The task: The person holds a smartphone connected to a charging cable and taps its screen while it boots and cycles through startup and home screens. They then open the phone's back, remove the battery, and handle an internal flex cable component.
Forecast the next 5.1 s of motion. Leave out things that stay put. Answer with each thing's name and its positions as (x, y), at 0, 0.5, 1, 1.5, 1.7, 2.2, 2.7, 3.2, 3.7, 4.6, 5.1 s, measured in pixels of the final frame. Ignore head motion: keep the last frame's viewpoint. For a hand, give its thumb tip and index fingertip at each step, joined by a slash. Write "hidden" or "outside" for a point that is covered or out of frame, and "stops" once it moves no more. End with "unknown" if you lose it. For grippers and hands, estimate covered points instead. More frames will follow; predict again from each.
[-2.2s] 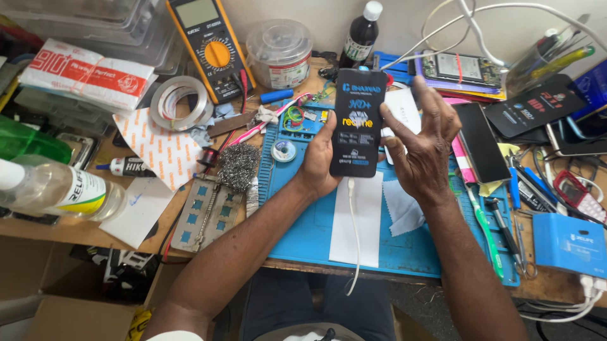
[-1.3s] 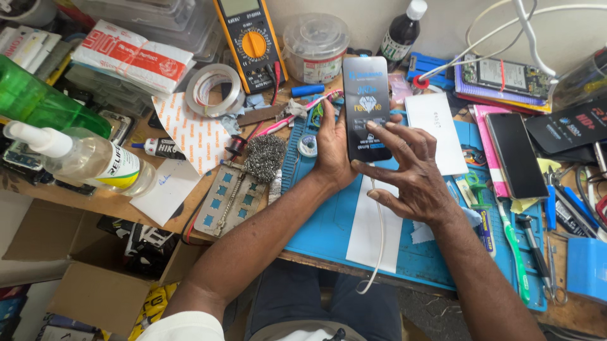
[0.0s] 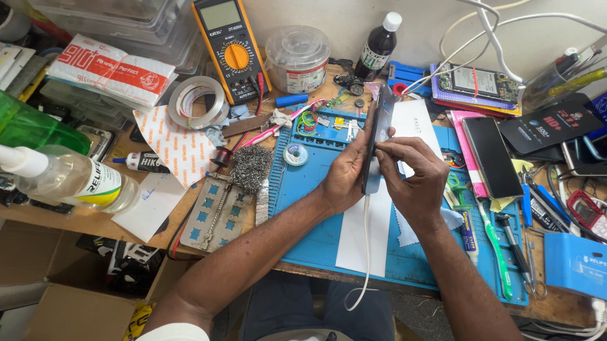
black smartphone with printed screen protector: (377, 139) (380, 141) (380, 141) (379, 141) (379, 141) (380, 142) (380, 143) (381, 145) (378, 141) (391, 134) (389, 134)
left hand: (356, 130)/(376, 107) (376, 137)/(376, 103) (378, 139)/(375, 103) (377, 138)/(376, 103) (377, 139)/(375, 104) (376, 139)/(375, 105) (377, 140)/(377, 106) (385, 145)/(384, 110) (354, 131)/(390, 126) (365, 139)/(368, 140) (364, 139)/(367, 142)
right hand: (380, 152)/(380, 144) (386, 156)/(387, 149) (387, 155)/(386, 150) (387, 155)/(386, 148) (387, 154)/(386, 149) (387, 153)/(385, 146) (387, 153)/(385, 148) (391, 153)/(389, 148) (412, 132)/(418, 119) (398, 143)/(392, 130) (396, 144)/(391, 130)

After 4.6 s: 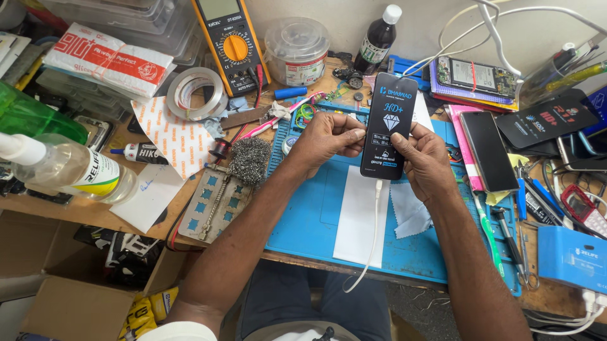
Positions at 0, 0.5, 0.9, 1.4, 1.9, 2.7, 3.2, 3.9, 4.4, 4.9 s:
black smartphone with printed screen protector: (389, 127) (388, 127) (387, 128) (387, 128) (378, 132) (371, 137) (337, 112) (351, 127) (356, 128) (359, 128)
left hand: (363, 131)/(367, 133) (363, 132)/(365, 135) (362, 133)/(365, 134) (361, 133)/(365, 134) (362, 125)/(368, 123) (338, 108)/(392, 118) (300, 86)/(356, 81) (319, 93)/(372, 99) (323, 99)/(375, 109) (325, 100)/(376, 106)
right hand: (396, 136)/(391, 124) (394, 137)/(389, 124) (391, 138)/(389, 124) (393, 138)/(391, 125) (383, 143)/(383, 129) (383, 143)/(375, 135) (457, 115)/(464, 107) (439, 135)/(441, 110) (372, 170)/(358, 150) (376, 174)/(364, 149)

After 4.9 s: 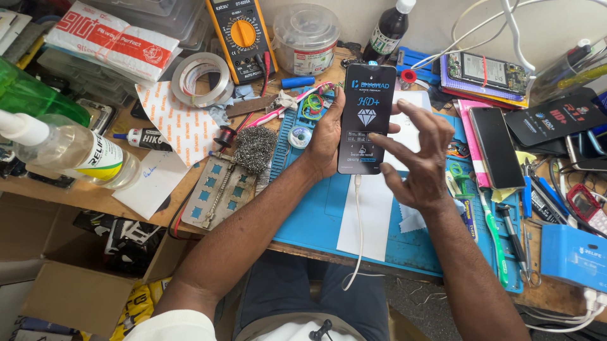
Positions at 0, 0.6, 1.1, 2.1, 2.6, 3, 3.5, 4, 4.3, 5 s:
right hand: (382, 166)/(371, 140) (399, 158)/(391, 132) (463, 118)/(462, 101) (393, 160)/(378, 148) (386, 168)/(372, 155) (388, 163)/(373, 144) (491, 137)/(486, 101) (380, 172)/(367, 154) (377, 173)/(362, 158) (438, 140)/(432, 108)

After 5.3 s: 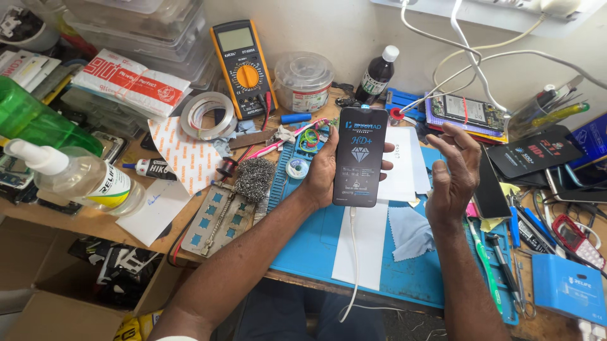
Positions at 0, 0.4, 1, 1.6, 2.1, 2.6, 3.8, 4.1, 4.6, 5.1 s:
black smartphone with printed screen protector: (359, 156) (360, 158) (361, 159) (367, 168) (371, 173) (371, 173) (368, 169) (363, 161) (347, 145) (360, 158)
left hand: (330, 125)/(380, 130) (331, 126)/(381, 131) (331, 126)/(382, 133) (338, 132)/(389, 145) (345, 138)/(393, 152) (346, 138)/(389, 150) (337, 136)/(389, 150) (330, 130)/(382, 140) (311, 117)/(362, 118) (329, 127)/(380, 134)
right hand: (437, 163)/(429, 139) (435, 160)/(428, 138) (409, 163)/(414, 136) (421, 160)/(426, 135) (406, 164)/(410, 136) (392, 180)/(388, 163) (396, 189)/(383, 162) (372, 203)/(364, 179) (365, 208)/(354, 184) (425, 154)/(425, 136)

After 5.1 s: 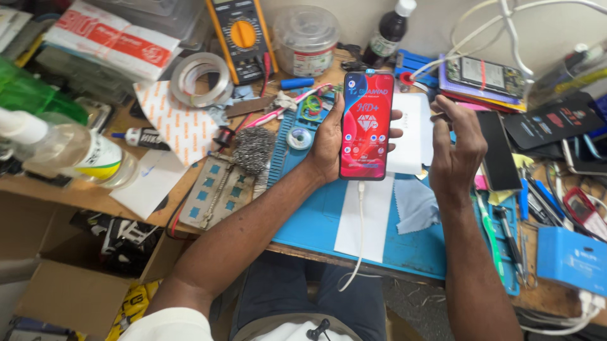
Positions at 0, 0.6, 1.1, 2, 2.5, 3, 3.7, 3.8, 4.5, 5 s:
black smartphone with printed screen protector: (366, 126) (343, 111) (365, 125) (370, 130) (375, 136) (369, 129) (364, 123) (369, 129) (380, 146) (376, 139)
left hand: (334, 91)/(389, 100) (310, 80)/(360, 80) (333, 88)/(389, 96) (339, 93)/(392, 100) (345, 98)/(401, 110) (337, 93)/(392, 101) (331, 89)/(388, 97) (339, 95)/(390, 104) (357, 109)/(402, 123) (348, 102)/(400, 117)
right hand: (438, 121)/(439, 100) (398, 145)/(427, 116) (390, 158)/(385, 138) (398, 149)/(393, 123) (423, 135)/(424, 101) (410, 153)/(397, 133) (398, 156)/(386, 126) (393, 151)/(387, 115) (407, 138)/(412, 98) (429, 144)/(408, 117)

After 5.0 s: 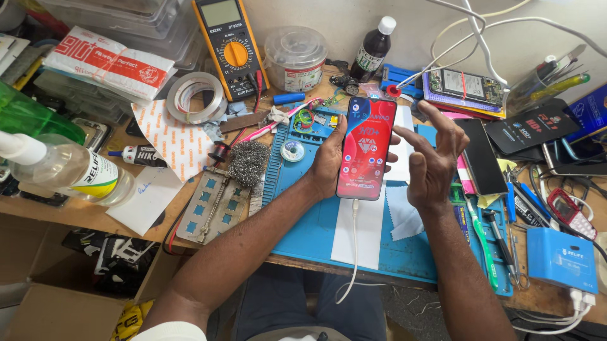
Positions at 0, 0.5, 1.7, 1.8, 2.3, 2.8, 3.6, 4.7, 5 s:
left hand: (338, 115)/(388, 127) (339, 114)/(388, 124) (328, 108)/(379, 114) (327, 108)/(377, 112) (327, 108)/(376, 116) (326, 106)/(376, 109) (326, 106)/(375, 111) (335, 112)/(382, 118) (334, 111)/(383, 116)
right hand: (415, 152)/(395, 127) (408, 165)/(384, 149) (388, 179)/(373, 161) (395, 178)/(378, 159) (376, 188)/(360, 161) (395, 181)/(378, 157) (392, 184)/(372, 157) (394, 181)/(371, 142) (425, 164)/(393, 135)

